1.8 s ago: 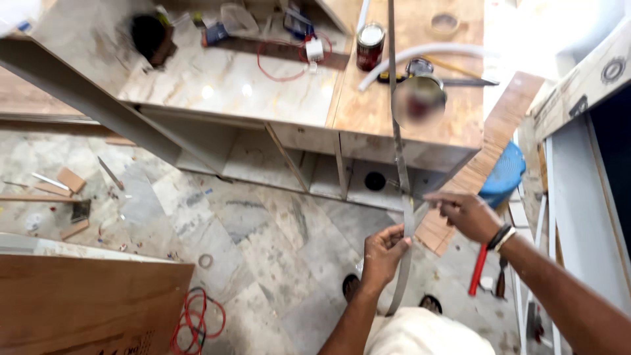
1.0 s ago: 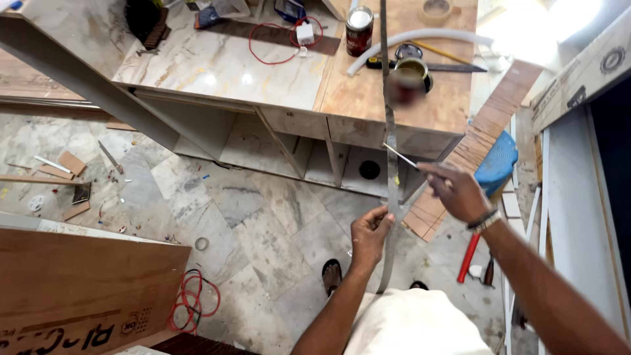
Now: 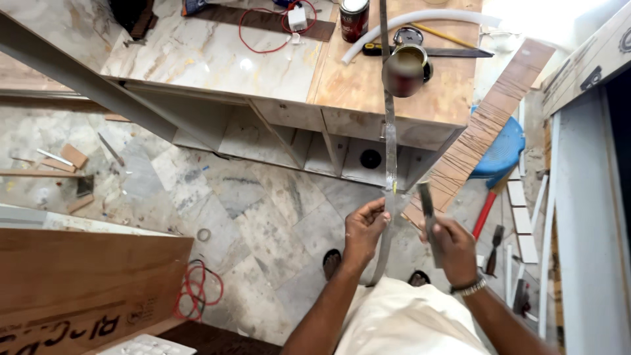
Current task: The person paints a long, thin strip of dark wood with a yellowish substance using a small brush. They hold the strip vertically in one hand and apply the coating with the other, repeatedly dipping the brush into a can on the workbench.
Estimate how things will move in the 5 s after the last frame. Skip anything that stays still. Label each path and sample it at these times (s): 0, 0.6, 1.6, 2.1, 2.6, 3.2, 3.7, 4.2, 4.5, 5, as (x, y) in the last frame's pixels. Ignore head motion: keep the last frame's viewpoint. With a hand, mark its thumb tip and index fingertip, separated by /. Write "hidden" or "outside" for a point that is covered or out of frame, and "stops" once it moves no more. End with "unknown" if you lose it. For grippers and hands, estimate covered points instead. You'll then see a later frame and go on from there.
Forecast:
long thin dark wood strip: (389, 123) (385, 119) (383, 120) (391, 126) (390, 126) (391, 118) (388, 116) (389, 111) (395, 119) (372, 105)
flat white glue applicator stick: (429, 219) (400, 180) (392, 181) (409, 161) (386, 177) (409, 144) (387, 166) (404, 146) (383, 160) (389, 170)
left hand: (387, 212)/(387, 198) (385, 208)/(383, 196) (390, 204)/(390, 193) (394, 221)/(392, 210) (392, 210)/(389, 194) (387, 197)/(385, 187) (397, 205)/(394, 184) (396, 193)/(394, 186) (396, 188)/(395, 175) (369, 172)/(369, 159)
right hand: (432, 220)/(426, 210) (420, 200)/(412, 187) (411, 204)/(404, 187) (428, 180)/(420, 168) (410, 190)/(400, 177) (431, 165)/(422, 152) (408, 187)/(402, 173) (425, 163)/(414, 150) (408, 175)/(397, 160) (402, 193)/(399, 177)

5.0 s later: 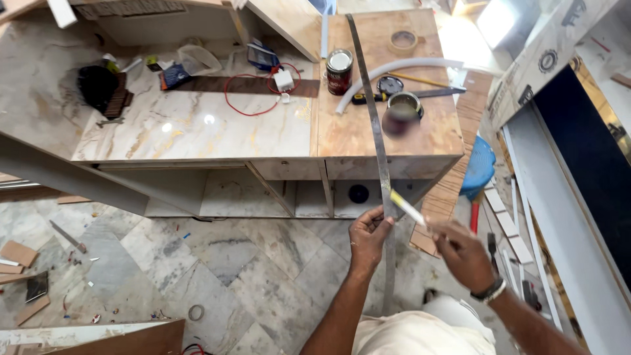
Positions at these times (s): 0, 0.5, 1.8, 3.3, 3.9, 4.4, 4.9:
long thin dark wood strip: (381, 156) (379, 156) (377, 139) (388, 145) (383, 156) (379, 150) (375, 154)
flat white glue applicator stick: (414, 214) (443, 118) (430, 112) (411, 178) (421, 192) (436, 209) (394, 180)
left hand: (391, 219)/(388, 206) (388, 214)/(386, 205) (387, 203)/(382, 195) (398, 204)/(391, 197) (395, 215)/(386, 200) (387, 221)/(378, 205) (385, 224)/(381, 214)
right hand: (434, 235)/(426, 219) (465, 135)/(456, 124) (434, 112)/(427, 121) (426, 189)/(414, 178) (444, 202)/(432, 190) (449, 207)/(444, 220) (407, 183)/(393, 176)

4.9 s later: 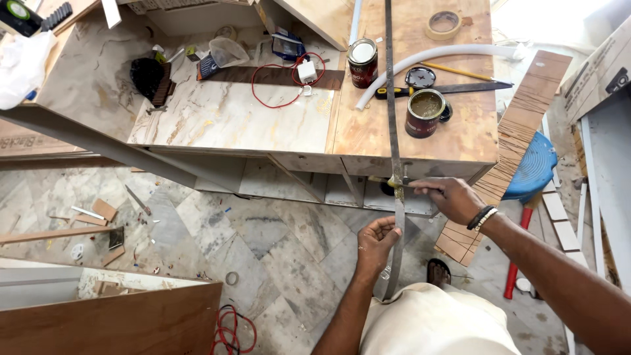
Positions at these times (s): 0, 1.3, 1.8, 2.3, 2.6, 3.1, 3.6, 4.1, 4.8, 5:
long thin dark wood strip: (395, 155) (391, 160) (391, 165) (401, 168) (401, 154) (392, 167) (395, 166) (393, 170) (385, 172) (386, 175)
flat white glue applicator stick: (414, 185) (415, 227) (406, 165) (416, 215) (430, 187) (394, 202) (431, 197) (396, 218) (393, 208) (406, 239)
left hand: (399, 230)/(397, 219) (396, 240)/(393, 219) (395, 237)/(394, 223) (408, 245)/(400, 220) (401, 245)/(396, 229) (399, 242)/(397, 225) (397, 245)/(394, 228) (397, 254)/(395, 234) (389, 268)/(387, 250) (388, 272)/(386, 249)
right hand: (428, 189)/(413, 181) (424, 241)/(420, 224) (422, 177)/(414, 166) (429, 235)/(423, 218) (439, 197)/(431, 182) (419, 212)/(408, 200) (442, 213)/(435, 199) (417, 235)/(407, 221) (416, 222)/(404, 212) (408, 246)/(400, 232)

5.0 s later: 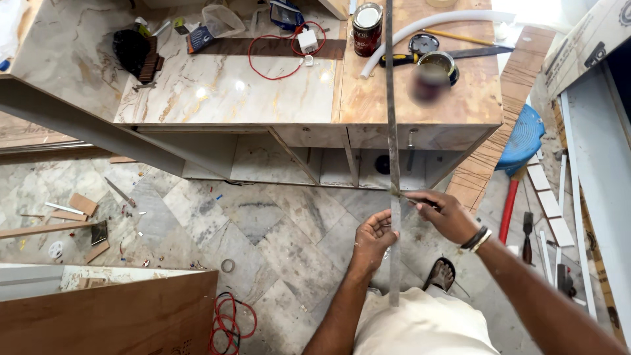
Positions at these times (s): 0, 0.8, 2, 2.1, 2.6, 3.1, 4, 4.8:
long thin dark wood strip: (392, 138) (385, 135) (384, 142) (382, 145) (380, 143) (373, 147) (371, 149) (368, 146)
flat white glue applicator stick: (414, 200) (405, 148) (392, 203) (397, 222) (396, 191) (383, 235) (367, 224) (388, 224)
left hand: (398, 232)/(394, 211) (386, 234)/(388, 223) (393, 249)/(391, 225) (389, 247)/(388, 227) (377, 254)/(379, 239) (374, 260)/(373, 242) (371, 264)/(371, 242) (371, 269)/(372, 251)
right hand: (416, 207)/(407, 194) (407, 148)/(404, 142) (398, 226)/(399, 208) (403, 242)/(403, 225) (414, 210)/(408, 197) (391, 255)/(389, 239) (382, 247)/(378, 230) (397, 233)/(388, 221)

